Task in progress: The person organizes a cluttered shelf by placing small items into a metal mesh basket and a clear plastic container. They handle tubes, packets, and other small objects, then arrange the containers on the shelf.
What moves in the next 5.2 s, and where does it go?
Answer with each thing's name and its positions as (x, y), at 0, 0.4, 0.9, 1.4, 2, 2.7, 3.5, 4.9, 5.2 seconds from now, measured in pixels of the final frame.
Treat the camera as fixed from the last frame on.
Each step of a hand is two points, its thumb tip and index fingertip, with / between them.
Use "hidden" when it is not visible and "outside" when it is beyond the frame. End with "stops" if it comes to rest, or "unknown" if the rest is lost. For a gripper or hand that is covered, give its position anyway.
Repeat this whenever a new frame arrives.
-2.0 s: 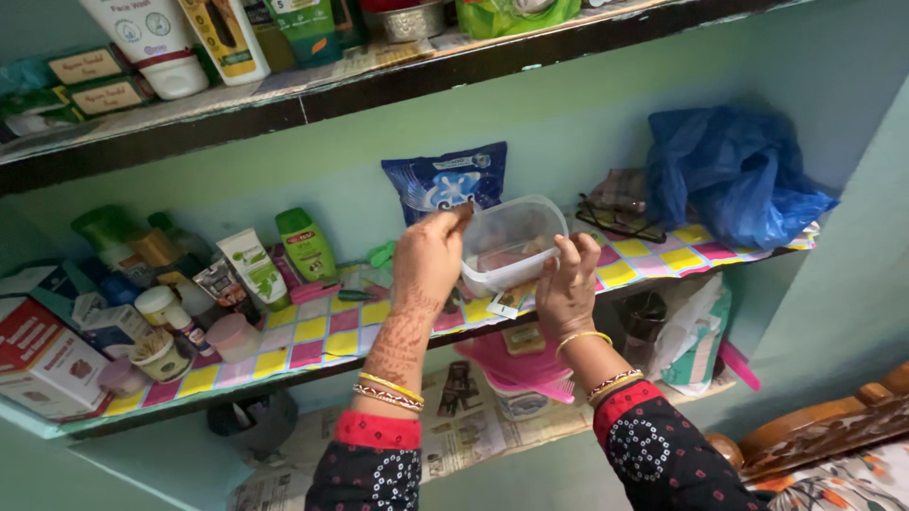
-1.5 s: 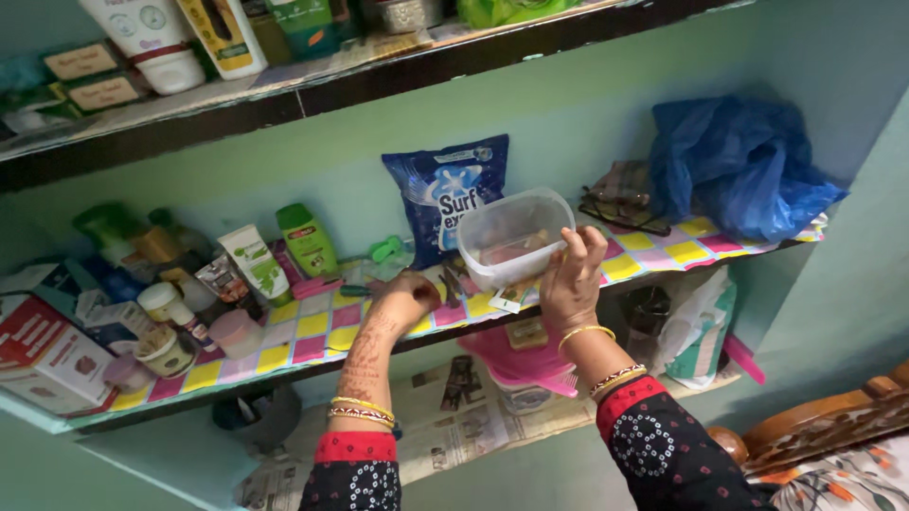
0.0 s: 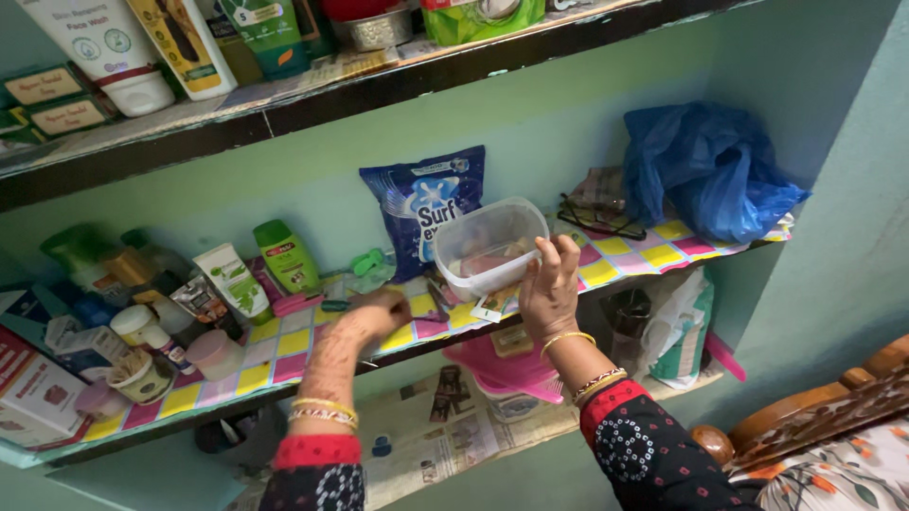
clear plastic container: (491, 247) (492, 246) (489, 246) (491, 245) (491, 248) (492, 246) (393, 254) (381, 272) (378, 271)
left hand: (406, 319)/(402, 313) (409, 241)/(397, 238) (429, 303)/(422, 296) (416, 282)/(413, 279) (472, 282)/(432, 245) (477, 300)/(440, 258) (422, 287)/(352, 272) (409, 295)/(338, 291) (402, 297)/(332, 292)
right hand: (532, 261)/(541, 237) (534, 262)/(543, 237) (532, 262)/(541, 238) (532, 263)/(540, 239) (534, 264)/(542, 240) (532, 260)/(543, 236) (442, 260)/(441, 221) unknown

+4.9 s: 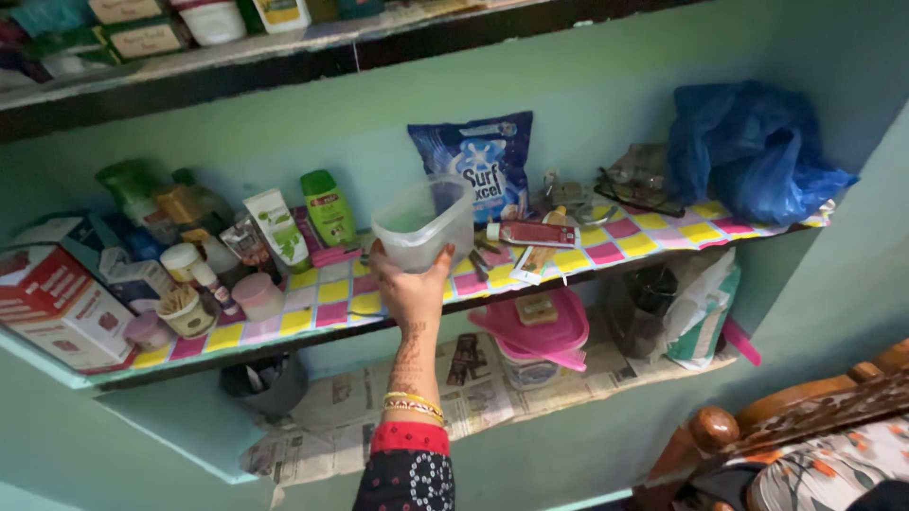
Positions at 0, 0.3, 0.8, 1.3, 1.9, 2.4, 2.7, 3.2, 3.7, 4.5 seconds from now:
metal nail clipper: (479, 265) (479, 265) (479, 265) (479, 265) (479, 265) (479, 265) (494, 239) (511, 212) (455, 239) hidden
left hand: (450, 247)/(381, 239) (442, 250)/(372, 240) (438, 255)/(365, 242) (449, 256)/(377, 242) (450, 258)/(382, 238) (442, 266)/(381, 242) stops

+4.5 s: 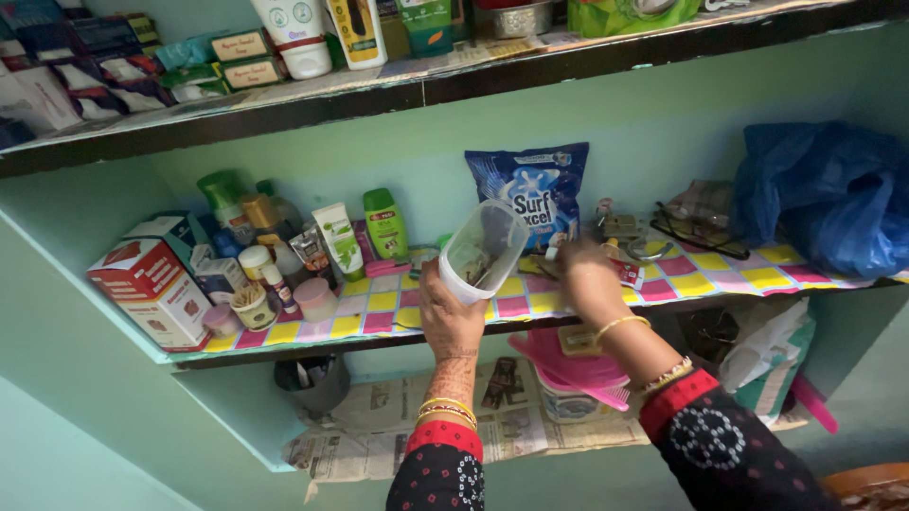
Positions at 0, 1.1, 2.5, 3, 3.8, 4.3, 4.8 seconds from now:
clear plastic container: (484, 250) (481, 251) (481, 251) (491, 259) (493, 266) stops
red tube with white cap: (622, 273) (622, 273) (577, 262) (615, 245) (505, 228) stops
right hand: (562, 264)/(556, 258) (563, 264)/(559, 261) (578, 270)/(591, 251) (638, 231)/(640, 221) (508, 201)/(489, 192) (518, 197)/(505, 184) (591, 287)/(583, 265)

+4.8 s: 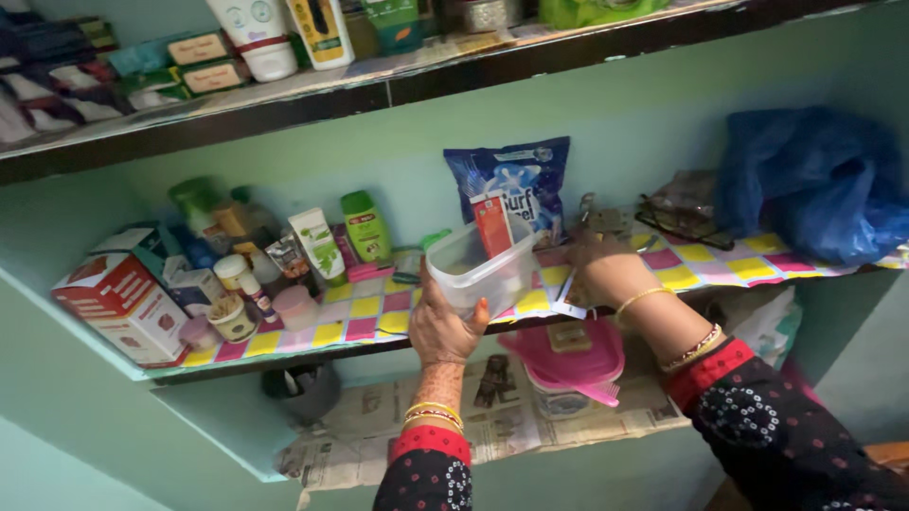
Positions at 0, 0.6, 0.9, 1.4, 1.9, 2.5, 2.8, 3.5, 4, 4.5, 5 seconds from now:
red tube with white cap: (493, 230) (501, 228) (499, 227) (508, 220) (517, 214) (518, 213) (514, 219) stops
orange, green and white tube: (574, 294) (621, 194) (530, 176) (492, 220) (497, 215) (495, 217) (494, 219) (485, 216) (477, 225) stops
left hand: (488, 295)/(420, 256) (491, 296)/(422, 257) (490, 295)/(424, 257) (492, 295)/(424, 256) (463, 282)/(437, 251) (473, 192)/(480, 172) (472, 186)/(482, 186) (464, 180)/(469, 178) (471, 193)/(466, 192) (480, 192)/(466, 194) (488, 192)/(489, 200)
right hand: (580, 282)/(571, 260) (612, 206)/(611, 201) (535, 195)/(531, 188) (532, 211)/(529, 197) (518, 276)/(555, 216) (520, 277)/(546, 225) (522, 278)/(547, 227) stops

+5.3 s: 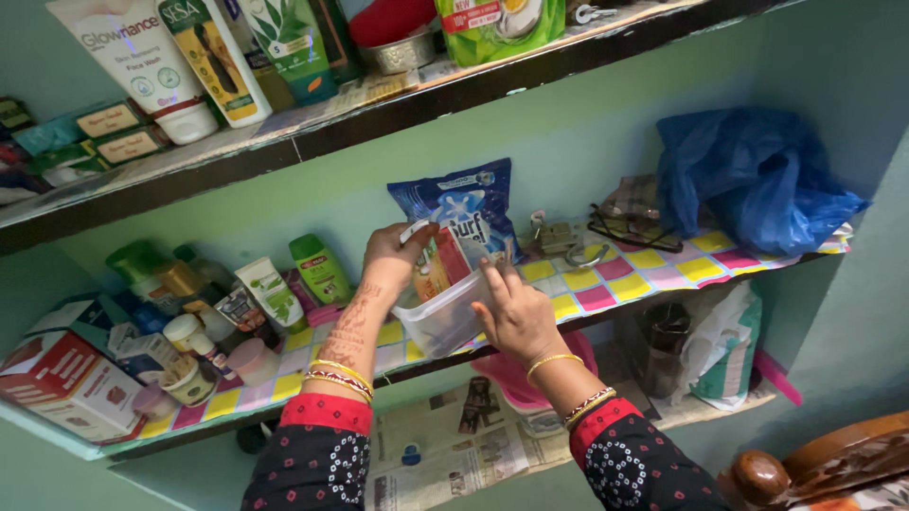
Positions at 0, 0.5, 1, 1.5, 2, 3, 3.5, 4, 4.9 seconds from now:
clear plastic container: (445, 308) (448, 310) (451, 311) (453, 310) (457, 309) (370, 378) outside (260, 508) (259, 506)
red tube with white cap: (452, 255) (452, 257) (454, 257) (455, 255) (457, 257) (356, 337) outside outside outside
orange, green and white tube: (428, 264) (422, 263) (422, 266) (426, 264) (429, 267) (328, 426) outside outside outside
left hand: (434, 230)/(429, 237) (425, 239)/(410, 252) (431, 255)/(421, 263) (442, 270)/(413, 275) (437, 259)/(401, 254) (401, 413)/(339, 404) outside (294, 509)/outside outside
right hand: (476, 303)/(486, 257) (476, 302)/(494, 253) (479, 297)/(503, 250) (480, 296)/(504, 246) (486, 293)/(510, 244) (488, 289)/(500, 251) (498, 282)/(507, 245) (493, 279)/(501, 255) (486, 282)/(491, 258)

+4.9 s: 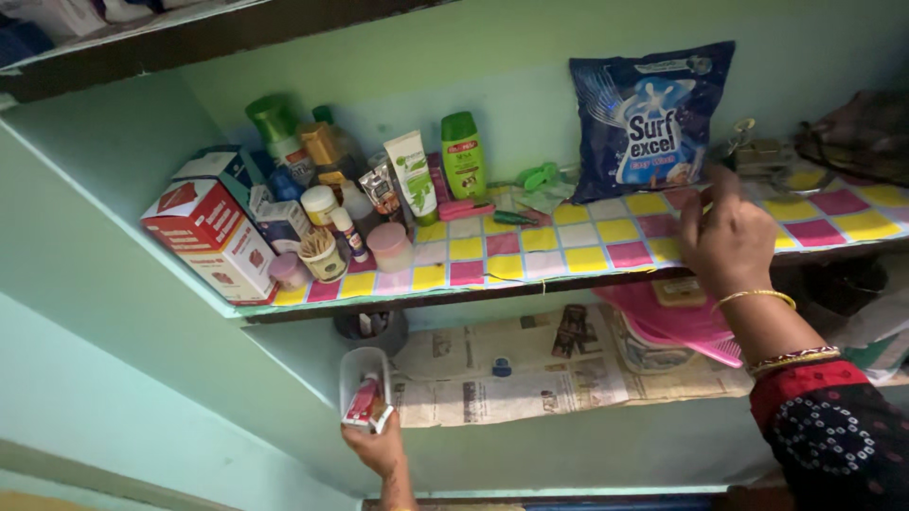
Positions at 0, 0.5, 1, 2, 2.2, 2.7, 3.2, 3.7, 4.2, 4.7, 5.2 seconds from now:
clear plastic container: (366, 387) (511, 391) (532, 435) (393, 396) (352, 387) (342, 381) (348, 392) stops
red tube with white cap: (364, 400) (499, 398) (515, 435) (386, 404) (349, 400) stops
orange, green and white tube: (381, 413) (493, 423) (505, 467) (389, 423) (361, 406) (359, 389) hidden hidden hidden hidden hidden
left hand: (393, 398)/(343, 407) (513, 433)/(473, 394) (523, 478)/(482, 418) (387, 430)/(371, 423) (360, 418)/(343, 413) (363, 397)/(332, 390) (446, 334)/(429, 312) (501, 235)/(477, 203) (470, 231)/(463, 214) (455, 229)/(449, 219) (460, 234)/(454, 216)
right hand: (694, 198)/(713, 168) (697, 216)/(713, 198) (581, 464)/(579, 430) (584, 244)/(596, 205) (583, 232)/(601, 195) (583, 229)/(601, 197) (591, 236)/(598, 228) (596, 235)/(606, 228) (599, 237)/(608, 229) (597, 238)/(606, 230) (594, 243)/(599, 233)

